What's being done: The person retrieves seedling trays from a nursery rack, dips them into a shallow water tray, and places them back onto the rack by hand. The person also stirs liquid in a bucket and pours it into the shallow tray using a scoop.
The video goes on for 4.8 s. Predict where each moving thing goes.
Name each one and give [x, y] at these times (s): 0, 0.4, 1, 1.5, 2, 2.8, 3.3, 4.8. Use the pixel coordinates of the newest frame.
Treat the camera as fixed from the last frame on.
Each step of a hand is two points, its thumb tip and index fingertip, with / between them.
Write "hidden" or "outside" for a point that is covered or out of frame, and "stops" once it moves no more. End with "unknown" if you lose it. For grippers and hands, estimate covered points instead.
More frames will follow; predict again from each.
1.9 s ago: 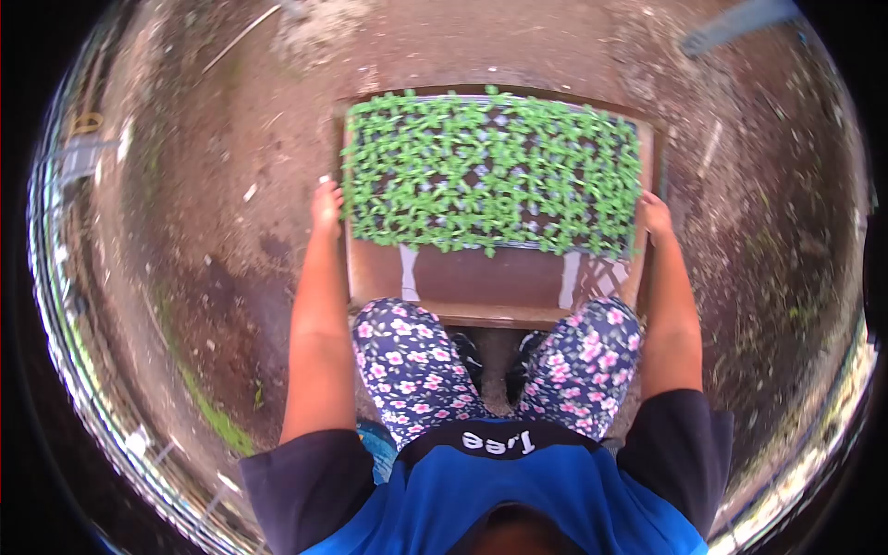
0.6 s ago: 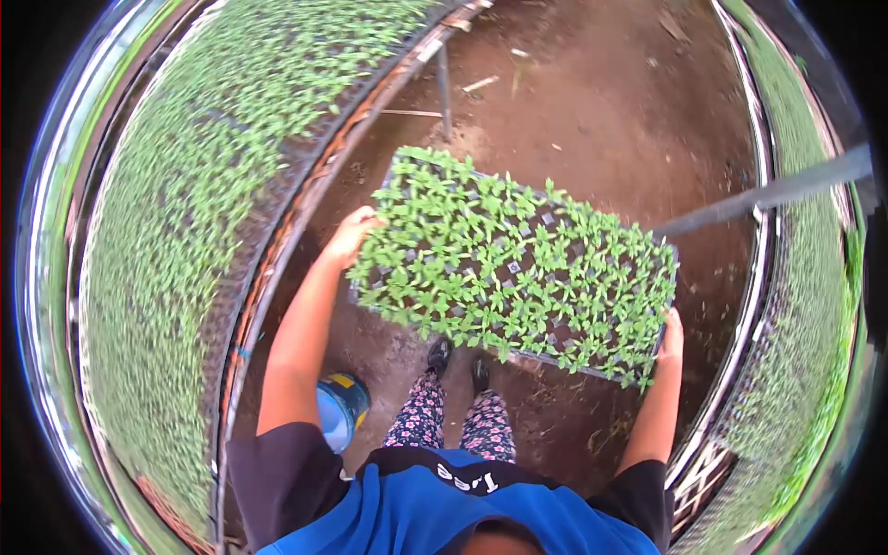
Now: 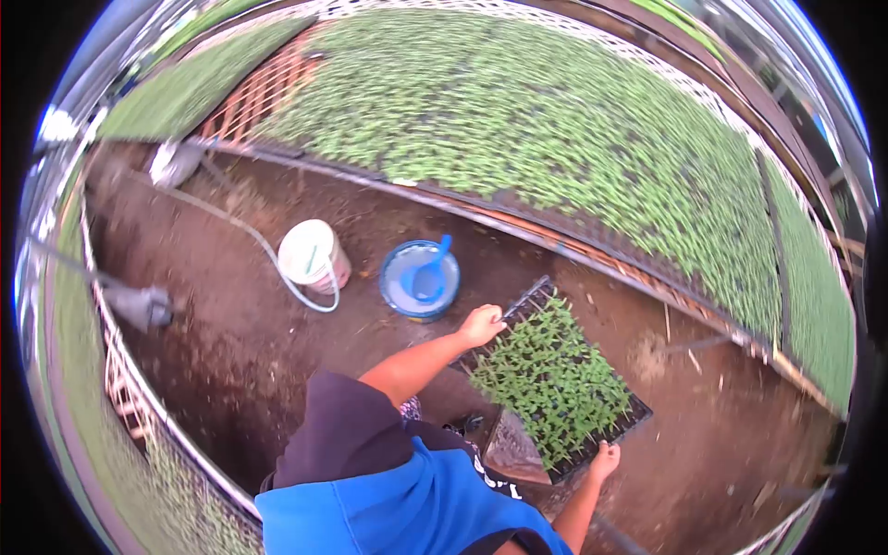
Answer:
black seedling tray: [552, 377] [305, 312] [168, 308] [147, 237] [167, 128] [235, 96] [234, 93] [281, 45]
left hand: [504, 327]/[493, 323] [249, 334]/[243, 340] [145, 352]/[144, 353] [124, 267]/[122, 272] [142, 156]/[139, 162] [202, 135]/[204, 137] [196, 107]/[199, 105] [273, 35]/[270, 37]
right hand: [604, 443]/[605, 451] [367, 297]/[377, 301] [172, 253]/[178, 248] [159, 197]/[165, 194] [190, 86]/[194, 83] [267, 51]/[271, 46] [256, 53]/[259, 51] [297, 28]/[299, 30]

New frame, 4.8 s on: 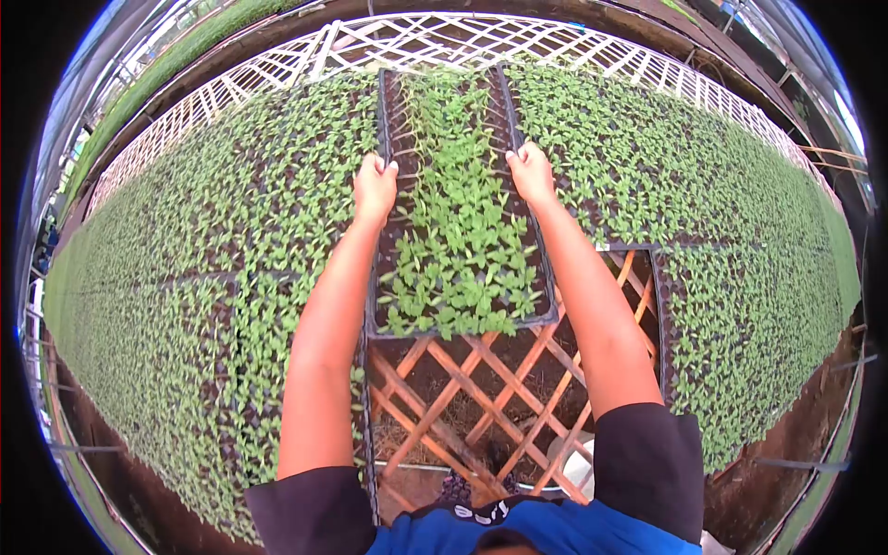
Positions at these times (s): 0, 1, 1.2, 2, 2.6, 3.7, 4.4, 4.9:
black seedling tray: [455, 208] [461, 156] stops
black seedling tray: [277, 382] [277, 382] [277, 382] [277, 382] [277, 382] [301, 444] outside outside
left hand: [394, 166]/[381, 175] [375, 250]/[373, 232] [352, 410]/[350, 391] outside outside outside outside outside
right hand: [508, 154]/[523, 164] [572, 347]/[575, 329] [557, 461]/[562, 446] outside [314, 540]/[318, 538] unknown

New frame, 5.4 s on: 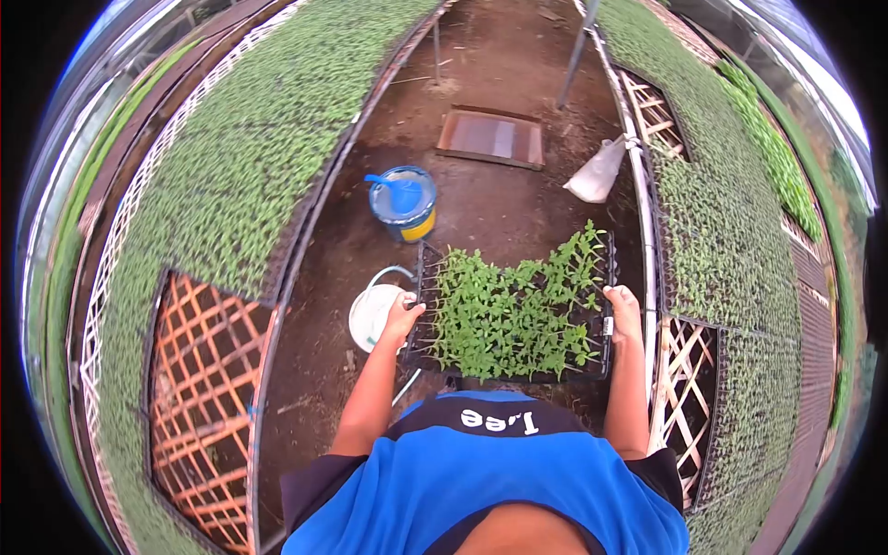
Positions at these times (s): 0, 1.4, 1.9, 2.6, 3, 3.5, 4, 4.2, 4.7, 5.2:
black seedling tray: [513, 312] [508, 112] [496, 125] [495, 140] [495, 133] stops
left hand: [425, 307]/[417, 300] [470, 93]/[466, 91] [460, 107]/[458, 106] [450, 129]/[448, 129] [454, 116]/[450, 116] [484, 118]/[483, 116] stops
right hand: [606, 288]/[612, 296] [544, 98]/[549, 98] [536, 120]/[539, 121] [542, 140]/[541, 141] [541, 131]/[545, 131] [502, 116]/[502, 116] stops

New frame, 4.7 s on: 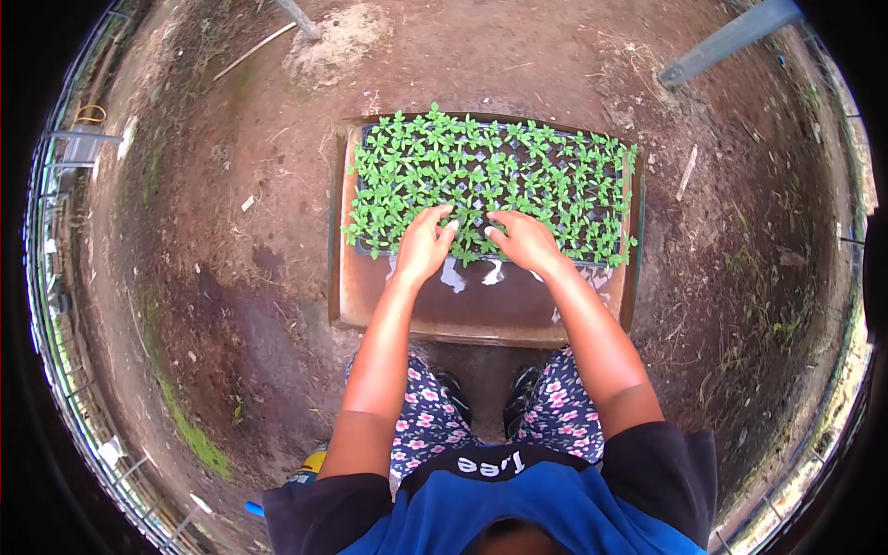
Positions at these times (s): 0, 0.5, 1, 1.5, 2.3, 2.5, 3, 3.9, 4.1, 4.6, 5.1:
black seedling tray: [490, 190] [522, 193] [517, 196] [518, 196] [490, 189] [488, 193] hidden hidden hidden hidden outside
left hand: [454, 227]/[448, 208] [459, 226]/[456, 208] [459, 230]/[456, 211] [359, 183]/[352, 180] [340, 183]/[349, 195] [366, 176]/[362, 181] [126, 158]/[124, 184] outside outside outside outside
right hand: [492, 231]/[494, 215] [498, 231]/[501, 217] [497, 233]/[499, 219] [626, 182]/[622, 180] [622, 204]/[622, 205] [617, 192]/[619, 195] [798, 78]/[779, 63] outside outside outside outside

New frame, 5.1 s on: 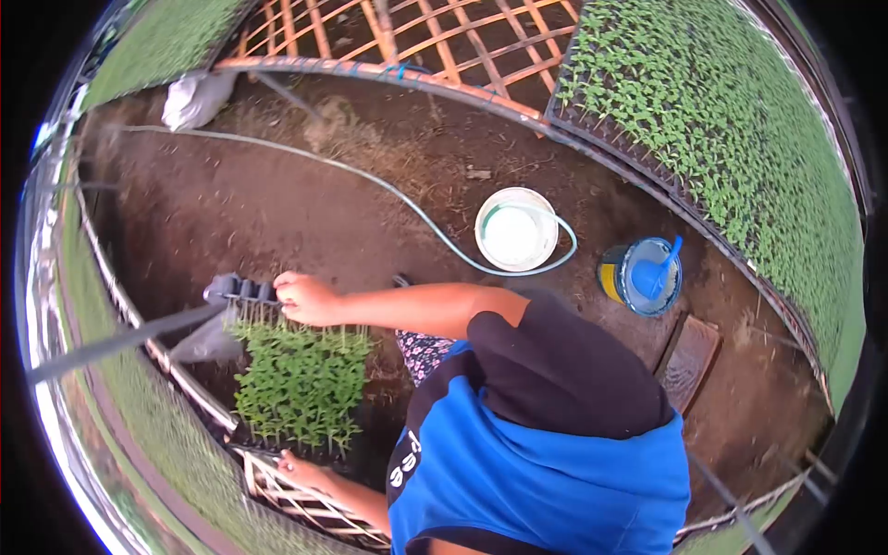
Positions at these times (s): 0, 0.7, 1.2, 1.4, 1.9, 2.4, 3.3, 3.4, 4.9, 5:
black seedling tray: [298, 377] outside outside outside [498, 8] outside stops
left hand: [283, 451]/[288, 455] outside outside outside outside outside [298, 12]/[302, 3] [266, 29]/[270, 21] [226, 7]/[232, 1] [223, 6]/[230, 0]
right hand: [288, 309]/[295, 303] [431, 72]/[441, 91] [461, 65]/[457, 79] [461, 66]/[458, 71] [464, 84]/[462, 87] [465, 76]/[459, 78] [412, 5]/[428, 13] outside unknown

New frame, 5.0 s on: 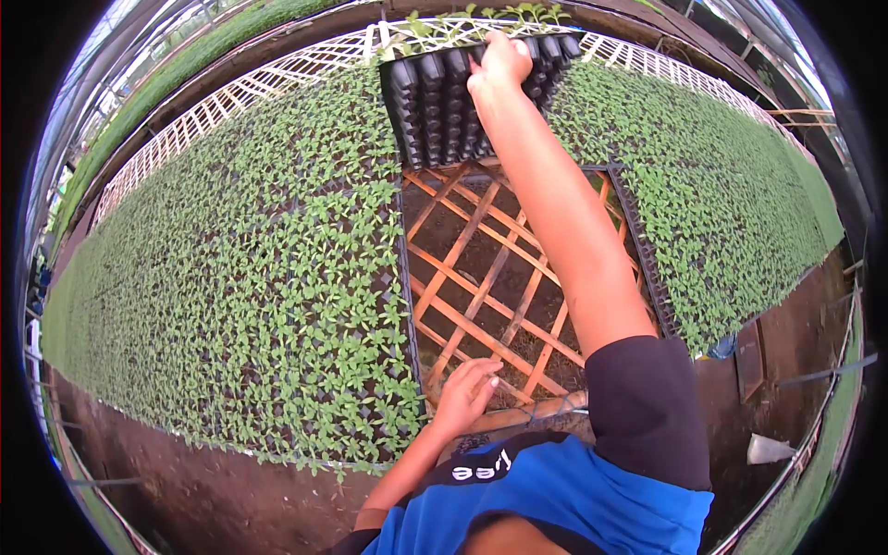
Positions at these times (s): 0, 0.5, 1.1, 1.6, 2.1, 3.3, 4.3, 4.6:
black seedling tray: [465, 100] [481, 72] [749, 412] [737, 496] [775, 461] [810, 366] [763, 352] [761, 352]
left hand: [495, 381]/[497, 367] [478, 335]/[484, 324] [601, 365]/[622, 361] [716, 438]/[721, 425] [762, 416]/[765, 408] [798, 343]/[798, 340] [753, 321]/[753, 319] [749, 316]/[749, 314]
right hand: [493, 35]/[499, 45] outside unknown

